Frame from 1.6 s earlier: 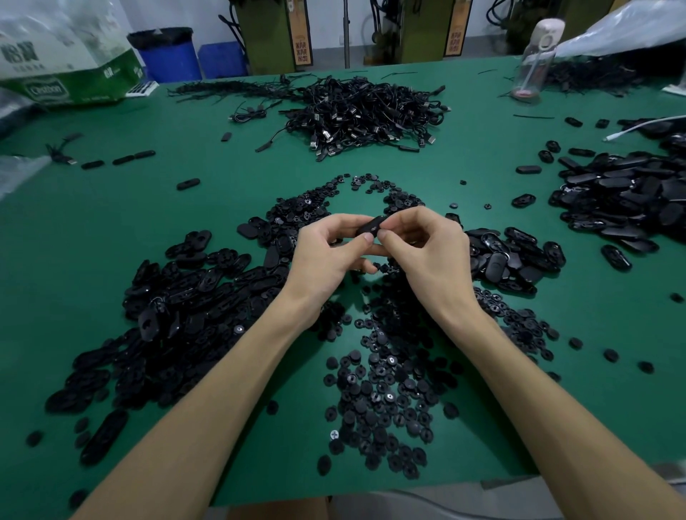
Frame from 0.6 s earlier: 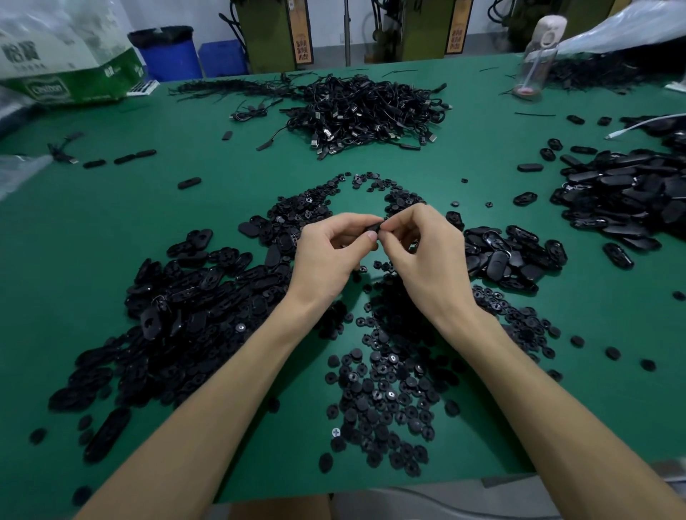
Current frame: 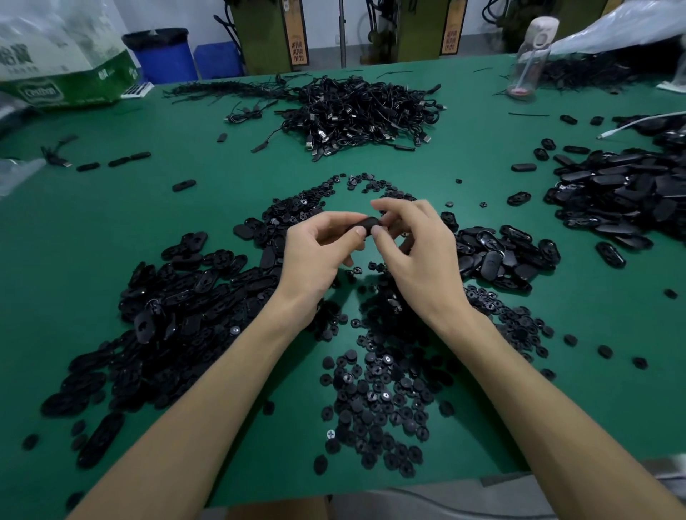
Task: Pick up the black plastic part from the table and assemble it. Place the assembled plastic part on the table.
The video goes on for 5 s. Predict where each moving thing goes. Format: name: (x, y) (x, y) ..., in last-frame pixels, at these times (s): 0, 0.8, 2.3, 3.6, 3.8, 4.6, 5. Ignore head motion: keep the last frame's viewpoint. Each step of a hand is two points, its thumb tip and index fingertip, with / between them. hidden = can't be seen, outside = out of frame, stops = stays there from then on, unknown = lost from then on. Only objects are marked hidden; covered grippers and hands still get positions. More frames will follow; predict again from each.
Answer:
left hand: (358, 233)/(362, 221) (359, 238)/(362, 228) (280, 230)/(273, 229) (257, 255)/(256, 225) (262, 250)/(260, 232) (343, 221)/(347, 221) (360, 223)/(360, 214)
right hand: (379, 228)/(371, 210) (375, 233)/(374, 226) (368, 245)/(370, 224) (367, 252)/(368, 254) (365, 255)/(366, 256) (376, 226)/(375, 228) (379, 227)/(376, 222)

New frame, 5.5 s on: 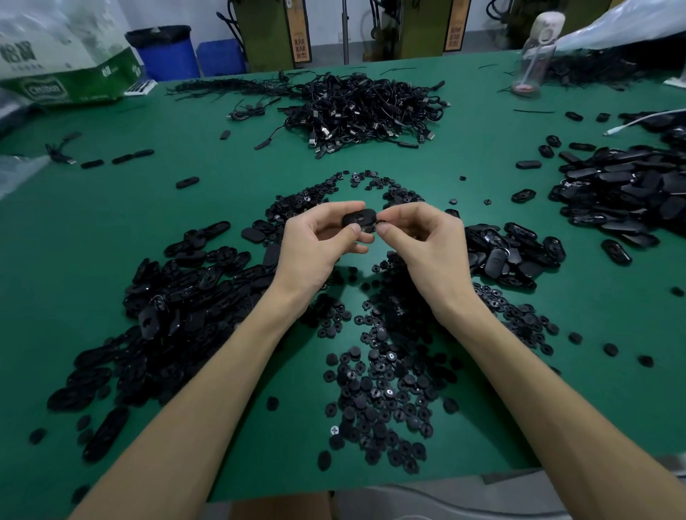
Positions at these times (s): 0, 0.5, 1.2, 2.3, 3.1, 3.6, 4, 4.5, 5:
black oval plastic shell: (360, 219) (374, 223) (376, 223) (370, 225) (368, 231) (373, 227) (382, 221) hidden hidden
left hand: (356, 230)/(358, 210) (369, 236)/(370, 219) (373, 235)/(376, 221) (366, 235)/(368, 224) (365, 239)/(366, 231) (367, 236)/(367, 227) (352, 222)/(356, 213) (233, 254)/(223, 244) (229, 238)/(239, 222)
right hand: (381, 226)/(381, 218) (389, 227)/(387, 218) (388, 222)/(388, 219) (388, 231)/(382, 224) (383, 231)/(378, 225) (383, 229)/(381, 222) (395, 221)/(392, 212) (453, 233)/(453, 233) (341, 260)/(342, 220)

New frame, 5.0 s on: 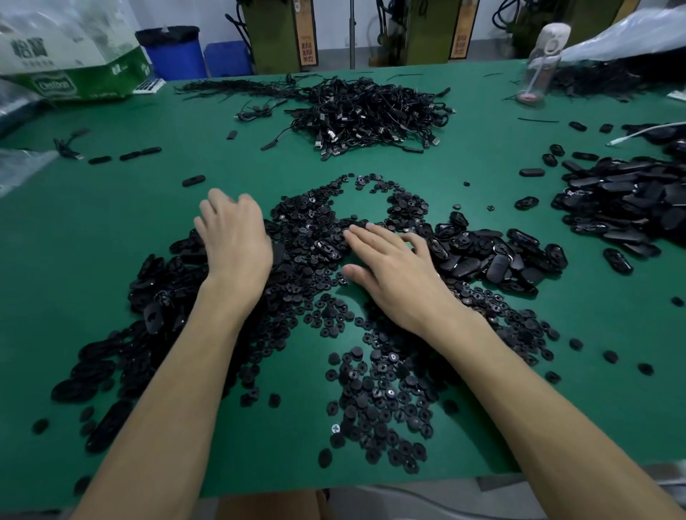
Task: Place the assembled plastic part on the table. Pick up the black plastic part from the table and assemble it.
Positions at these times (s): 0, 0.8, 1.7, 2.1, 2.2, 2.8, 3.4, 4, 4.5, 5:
black oval plastic shell: hidden (364, 221) (369, 221) (356, 208) (355, 206) (367, 221) (374, 224) (373, 221) (378, 226) (371, 231)
left hand: (235, 237)/(245, 221) (365, 230)/(361, 207) (369, 240)/(370, 217) (359, 223)/(359, 201) (357, 221)/(357, 202) (364, 234)/(370, 210) (372, 237)/(376, 216) (366, 231)/(367, 216) (371, 234)/(372, 223) (365, 242)/(371, 229)
right hand: (345, 261)/(347, 222) (383, 243)/(377, 236) (391, 222)/(386, 213) (388, 219)/(383, 207) (389, 219)/(379, 204) (387, 222)/(388, 217) (385, 228)/(385, 228) (381, 231)/(373, 225) (388, 222)/(386, 218) (380, 234)/(378, 229)

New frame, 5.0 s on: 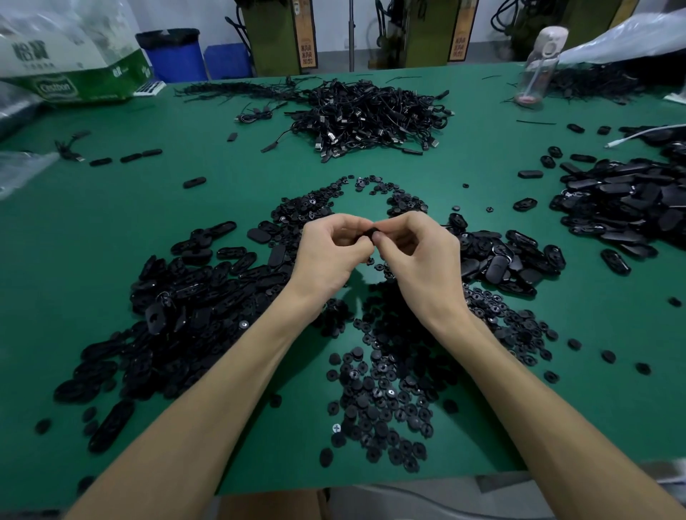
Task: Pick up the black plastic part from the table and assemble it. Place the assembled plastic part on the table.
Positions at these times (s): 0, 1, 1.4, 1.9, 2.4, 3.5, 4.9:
black oval plastic shell: hidden hidden hidden hidden hidden (348, 254) (363, 255)
left hand: (365, 243)/(371, 231) (357, 237)/(362, 231) (289, 231)/(307, 202) (229, 248)/(226, 245) (336, 241)/(337, 239) (347, 256)/(347, 244) (352, 255)/(361, 253)
right hand: (380, 236)/(377, 230) (377, 238)/(374, 228) (434, 220)/(429, 212) (411, 234)/(409, 227) (365, 255)/(369, 251) (386, 257)/(383, 257) (385, 259)/(381, 256)

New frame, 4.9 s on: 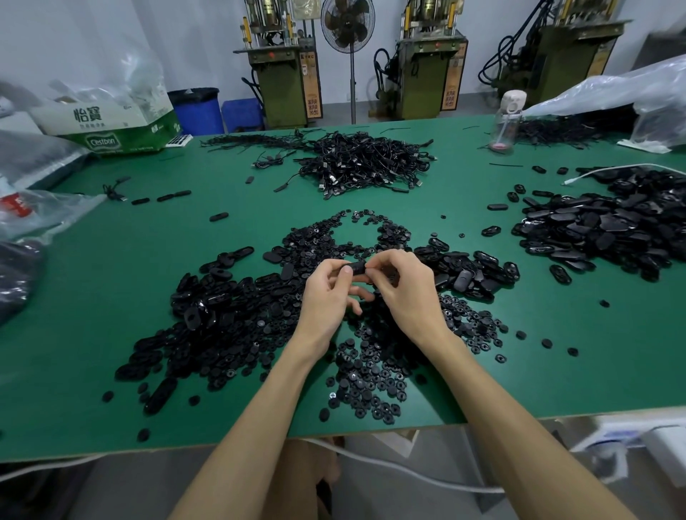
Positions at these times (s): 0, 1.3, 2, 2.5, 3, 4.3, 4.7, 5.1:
black oval plastic shell: (355, 268) (351, 272) (355, 274) (357, 276) (359, 274) (358, 273) (419, 254) hidden
left hand: (347, 268)/(354, 267) (348, 270)/(345, 270) (356, 281)/(355, 261) (358, 283)/(361, 270) (356, 282)/(357, 273) (354, 277)/(356, 268) (293, 276)/(307, 254) (236, 286)/(235, 296)
right hand: (371, 270)/(368, 268) (367, 276)/(364, 272) (368, 277)/(367, 274) (366, 276)/(366, 273) (366, 276)/(366, 273) (369, 272)/(363, 266) (422, 257)/(423, 245) (368, 275)/(373, 262)

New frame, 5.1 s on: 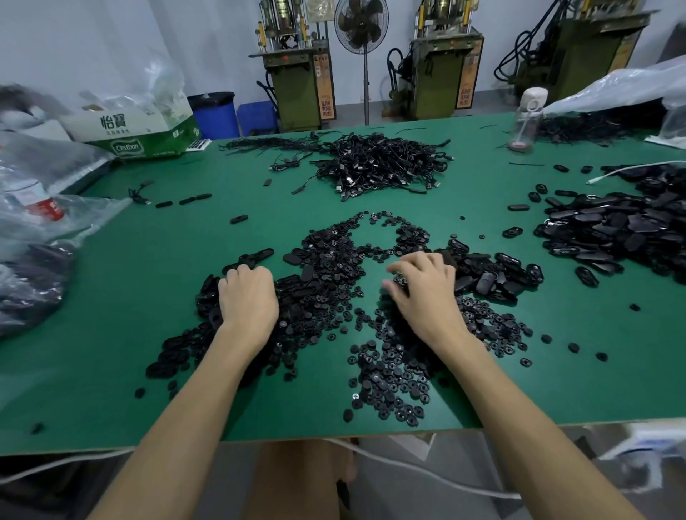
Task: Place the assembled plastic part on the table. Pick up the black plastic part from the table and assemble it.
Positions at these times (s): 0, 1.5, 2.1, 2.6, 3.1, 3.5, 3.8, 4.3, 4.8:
black oval plastic shell: hidden (355, 272) (378, 269) (381, 272) (387, 272) (385, 273) (380, 276) (385, 271) (420, 259)
left hand: (258, 287)/(257, 297) (363, 276)/(367, 260) (376, 278)/(382, 268) (388, 281)/(388, 269) (383, 280)/(387, 270) (382, 279)/(387, 276) (380, 282)/(387, 279) (383, 277)/(387, 273) (363, 269)/(380, 253)
right hand: (389, 277)/(393, 263) (400, 269)/(394, 261) (400, 270)/(394, 264) (393, 274)/(388, 270) (390, 275)/(398, 265) (393, 273)/(393, 269) (391, 274)/(391, 271) (394, 271)/(392, 266) (426, 256)/(417, 248)

